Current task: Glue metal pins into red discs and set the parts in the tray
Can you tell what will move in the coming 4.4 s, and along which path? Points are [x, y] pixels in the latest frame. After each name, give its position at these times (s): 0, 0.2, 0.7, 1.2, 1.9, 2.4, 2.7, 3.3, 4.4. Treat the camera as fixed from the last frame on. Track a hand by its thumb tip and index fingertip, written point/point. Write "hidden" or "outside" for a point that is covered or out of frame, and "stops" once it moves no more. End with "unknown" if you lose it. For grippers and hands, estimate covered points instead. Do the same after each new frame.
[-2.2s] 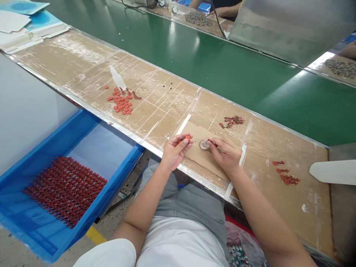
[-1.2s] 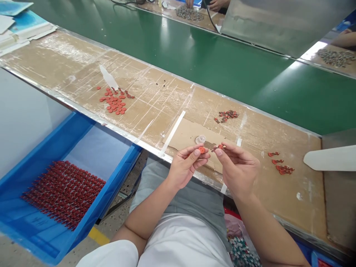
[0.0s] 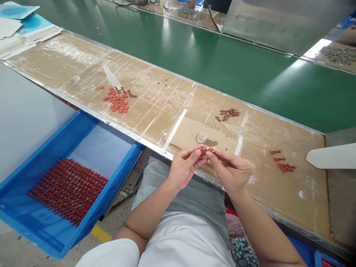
red disc: [202, 150] [202, 150] [201, 150] [201, 151] [203, 152] [204, 152] [204, 152] [206, 153] [208, 155]
left hand: [200, 151]/[203, 146] [200, 151]/[202, 147] [199, 151]/[201, 147] [201, 152]/[201, 147] [205, 155]/[203, 148] [206, 155]/[204, 148] [205, 154]/[202, 151] [207, 155]/[204, 154] [212, 160]/[207, 157]

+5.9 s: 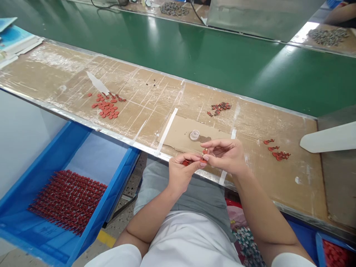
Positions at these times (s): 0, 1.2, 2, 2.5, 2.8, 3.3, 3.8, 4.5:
red disc: [204, 159] [212, 169] [232, 168] [285, 168] [285, 165] stops
red and dark metal pin: [205, 152] [217, 162] [237, 163] [294, 173] [294, 170] [289, 164] stops
red disc: hidden hidden hidden hidden hidden [208, 162] [204, 165] [221, 164]
red disc: hidden hidden hidden hidden [196, 164] [205, 169] [201, 171] [202, 168]
left hand: [207, 165]/[200, 161] [212, 173]/[209, 168] [204, 161]/[202, 159] [202, 153]/[204, 154] [199, 151]/[203, 153] [202, 151]/[218, 149] [200, 153]/[216, 152] [209, 161]/[213, 154]
right hand: [202, 156]/[200, 146] [213, 168]/[215, 159] [232, 167]/[239, 159] [289, 169]/[295, 167] [287, 165]/[292, 163] [242, 179]/[250, 167] [204, 177]/[203, 169] [224, 166]/[226, 163]

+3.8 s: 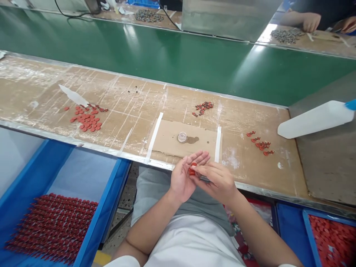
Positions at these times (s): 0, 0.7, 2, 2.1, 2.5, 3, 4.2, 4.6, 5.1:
red disc: [194, 165] [209, 162] [178, 156] [179, 155] [176, 155] [176, 153] [173, 151] [173, 150] [177, 157]
red and dark metal pin: hidden hidden [194, 114] [195, 114] [196, 118] [193, 124] [184, 133] [190, 127] [191, 150]
left hand: [188, 155]/[203, 152] [197, 161]/[201, 154] [175, 155]/[176, 151] [176, 155]/[177, 152] [173, 155]/[175, 152] [176, 155]/[175, 150] [172, 152]/[174, 148] [173, 153]/[173, 147] [174, 158]/[177, 153]
right hand: [195, 177]/[192, 171] [212, 164]/[214, 161] [195, 115]/[192, 117] [196, 116]/[193, 117] [193, 114]/[193, 110] [193, 125]/[194, 122] [183, 136]/[181, 132] [191, 127]/[193, 123] [192, 153]/[194, 146]

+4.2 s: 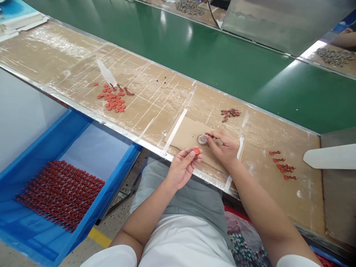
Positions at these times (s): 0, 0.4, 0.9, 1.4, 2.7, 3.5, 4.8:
red disc: [196, 151] [196, 150] [204, 159] [205, 164] [204, 165] [206, 166] [203, 162]
red and dark metal pin: [209, 136] [219, 131] [222, 156] [214, 163] [211, 164] [213, 168] [211, 163]
left hand: [195, 152]/[197, 148] [196, 153]/[196, 147] [202, 159]/[204, 155] [205, 165]/[206, 159] [203, 167]/[202, 160] [208, 171]/[206, 162] [204, 166]/[199, 164]
right hand: [208, 138]/[207, 134] [220, 132]/[223, 128] [222, 159]/[226, 153] [213, 171]/[221, 164] [208, 170]/[215, 164] [209, 172]/[218, 170] [207, 166]/[214, 161]

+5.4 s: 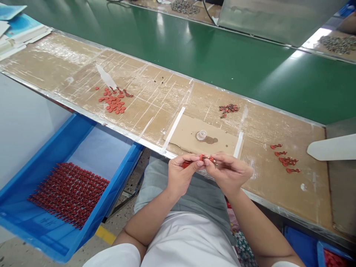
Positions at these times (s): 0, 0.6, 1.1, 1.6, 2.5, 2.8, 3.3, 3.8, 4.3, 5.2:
red disc: [201, 157] [199, 156] [203, 158] [201, 154] [207, 153] [223, 161] [294, 181] [295, 179] stops
red and dark metal pin: [209, 158] [207, 156] [211, 159] [209, 154] [214, 153] [231, 162] [306, 187] [305, 183] [304, 178] [304, 178]
red disc: [185, 165] [183, 165] [187, 166] [187, 163] [192, 165] [191, 165] [197, 166] [202, 167] [204, 169] [214, 170]
left hand: [203, 163]/[199, 160] [200, 161]/[196, 157] [204, 164]/[201, 160] [203, 159]/[200, 155] [208, 161]/[205, 152] [206, 160]/[205, 152] [207, 159]/[210, 155] [197, 153]/[211, 151] [201, 155]/[215, 151] [216, 170]/[218, 165]
right hand: [205, 161]/[210, 156] [202, 159]/[206, 155] [205, 159]/[210, 157] [204, 157]/[210, 153] [211, 154]/[215, 151] [227, 162]/[236, 158] [302, 183]/[314, 180] unknown

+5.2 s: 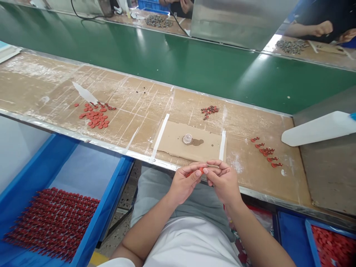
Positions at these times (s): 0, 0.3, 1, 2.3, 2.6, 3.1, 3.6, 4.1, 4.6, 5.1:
red disc: [201, 171] [199, 167] [188, 163] [186, 160] [186, 160] [184, 158] [184, 158] [183, 157] [186, 155] [186, 159]
red and dark metal pin: hidden hidden [207, 119] [206, 122] [205, 125] [193, 133] [189, 135] [192, 131] [204, 138] [196, 158]
left hand: [202, 171]/[205, 166] [200, 171]/[200, 163] [189, 164]/[187, 157] [186, 162]/[187, 156] [186, 163]/[186, 156] [184, 160]/[184, 155] [183, 160]/[184, 155] [182, 159]/[182, 154] [185, 157]/[186, 152] [185, 161]/[186, 155]
right hand: [203, 169]/[206, 164] [201, 169]/[203, 162] [206, 120]/[210, 120] [203, 123]/[203, 122] [203, 126]/[202, 124] [193, 134]/[192, 130] [190, 137]/[187, 134] [193, 133]/[194, 129] [205, 139]/[206, 136] [195, 163]/[200, 155]

